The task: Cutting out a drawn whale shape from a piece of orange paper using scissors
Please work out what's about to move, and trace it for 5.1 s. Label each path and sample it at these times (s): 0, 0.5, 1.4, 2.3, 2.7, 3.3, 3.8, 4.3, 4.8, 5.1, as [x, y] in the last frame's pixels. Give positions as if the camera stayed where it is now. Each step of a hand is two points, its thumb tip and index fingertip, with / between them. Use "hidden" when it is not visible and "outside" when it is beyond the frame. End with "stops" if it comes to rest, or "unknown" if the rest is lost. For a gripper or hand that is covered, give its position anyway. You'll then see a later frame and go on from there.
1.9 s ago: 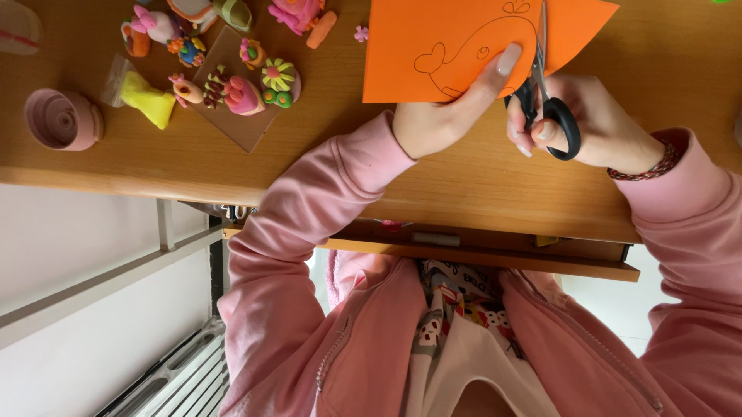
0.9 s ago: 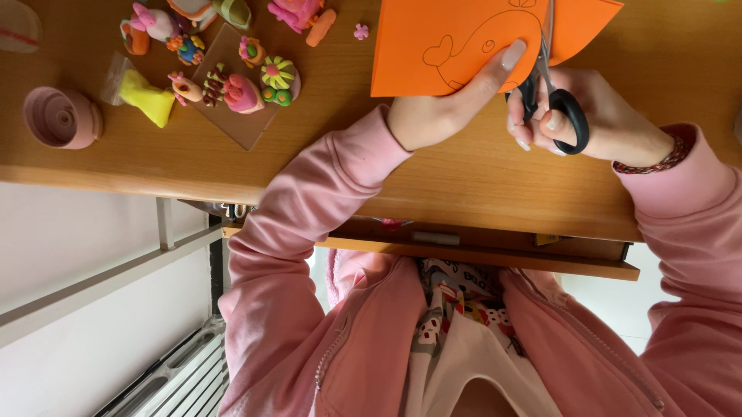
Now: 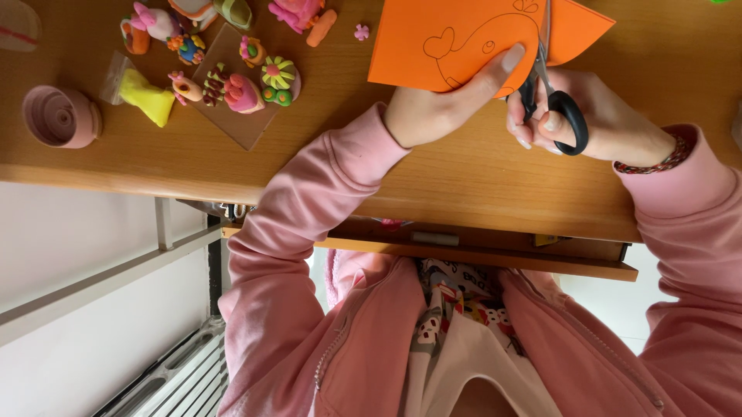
left hand: [512, 52]/[505, 76] [510, 51]/[508, 68] [505, 36]/[512, 39] [505, 39]/[509, 43] [503, 37]/[506, 43] [505, 39]/[509, 42] [503, 41]/[512, 43] [503, 41]/[511, 44] [504, 43]/[510, 48] [510, 46]/[513, 63]
right hand: [545, 120]/[523, 124] [542, 121]/[519, 124] [533, 125]/[514, 128] [531, 125]/[515, 131] [531, 126]/[515, 133] [531, 127]/[516, 135] [528, 127]/[515, 133] [528, 128]/[516, 136] [533, 126]/[514, 136] [537, 126]/[514, 130]

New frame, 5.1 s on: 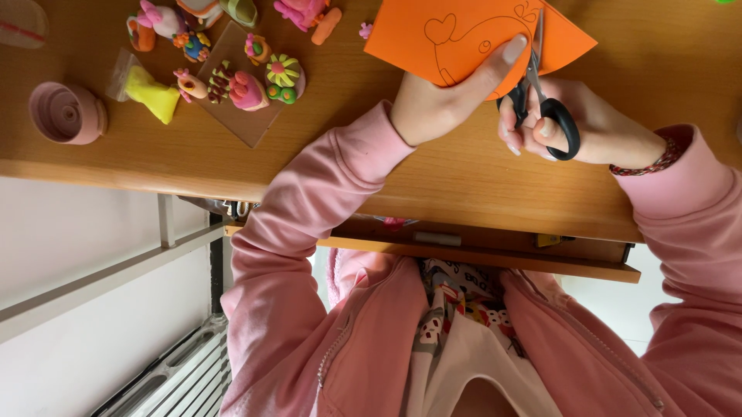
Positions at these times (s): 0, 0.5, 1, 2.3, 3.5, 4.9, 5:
left hand: [515, 45]/[518, 63] [524, 46]/[521, 115] [513, 46]/[525, 41] [509, 44]/[517, 44] stops

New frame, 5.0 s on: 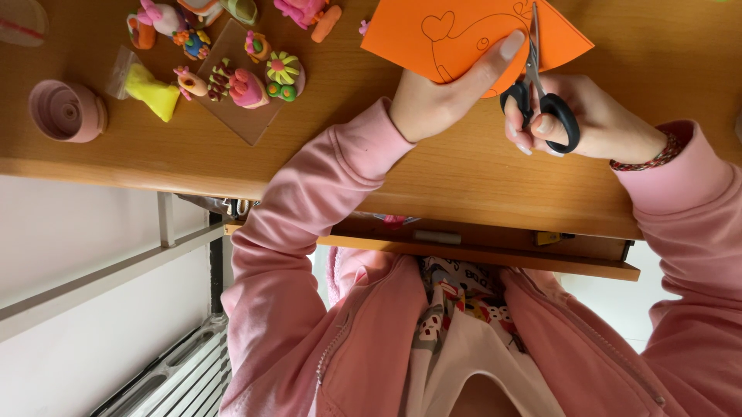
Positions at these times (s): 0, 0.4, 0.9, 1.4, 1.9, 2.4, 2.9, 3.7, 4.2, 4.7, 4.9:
left hand: [510, 40]/[518, 41] [508, 40]/[518, 43] [510, 43]/[519, 45] [514, 45]/[521, 85] [509, 44]/[519, 55] [507, 44]/[510, 48] [507, 43]/[507, 49] [506, 42]/[503, 47] [513, 49]/[515, 56] [512, 47]/[506, 58] [513, 46]/[506, 59]
right hand: [535, 124]/[518, 130] [534, 125]/[518, 132] [538, 125]/[518, 131] [539, 126]/[519, 132] [539, 126]/[520, 133] [538, 127]/[527, 135] [541, 128]/[535, 137] [538, 127]/[538, 138] [538, 131]/[528, 136] [541, 127]/[536, 140] [539, 128]/[536, 137]

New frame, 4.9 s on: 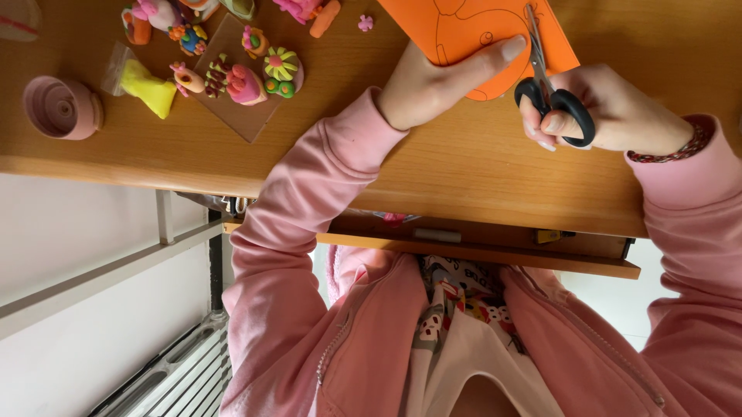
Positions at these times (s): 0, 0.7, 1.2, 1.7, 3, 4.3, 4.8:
orange paper with whale drawing: [483, 25] [482, 13] [481, 14] [492, 20] [500, 23] [487, 45] [489, 34]
left hand: [517, 41]/[509, 54] [507, 18]/[465, 49] [509, 17]/[466, 51] [518, 31]/[467, 66] [518, 43]/[488, 78] [527, 69]/[546, 104] [530, 55]/[540, 105]
right hand: [542, 124]/[539, 134] [541, 117]/[535, 127] [537, 114]/[531, 119] [528, 125]/[528, 119] [533, 114]/[552, 109] [552, 133]/[548, 114] [540, 114]/[538, 121]

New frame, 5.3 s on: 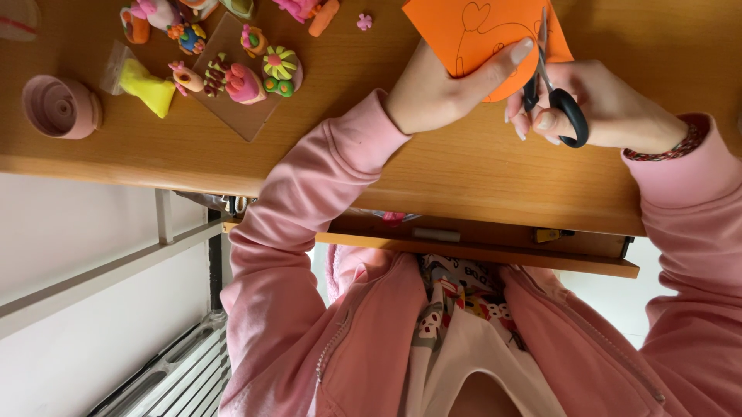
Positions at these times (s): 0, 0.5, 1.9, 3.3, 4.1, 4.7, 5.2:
left hand: [530, 44]/[526, 93] [523, 51]/[521, 97] [520, 47]/[522, 70] [523, 48]/[519, 74] [522, 46]/[528, 54] stops
right hand: [537, 112]/[517, 120] [527, 113]/[513, 122] [541, 125]/[528, 129] stops

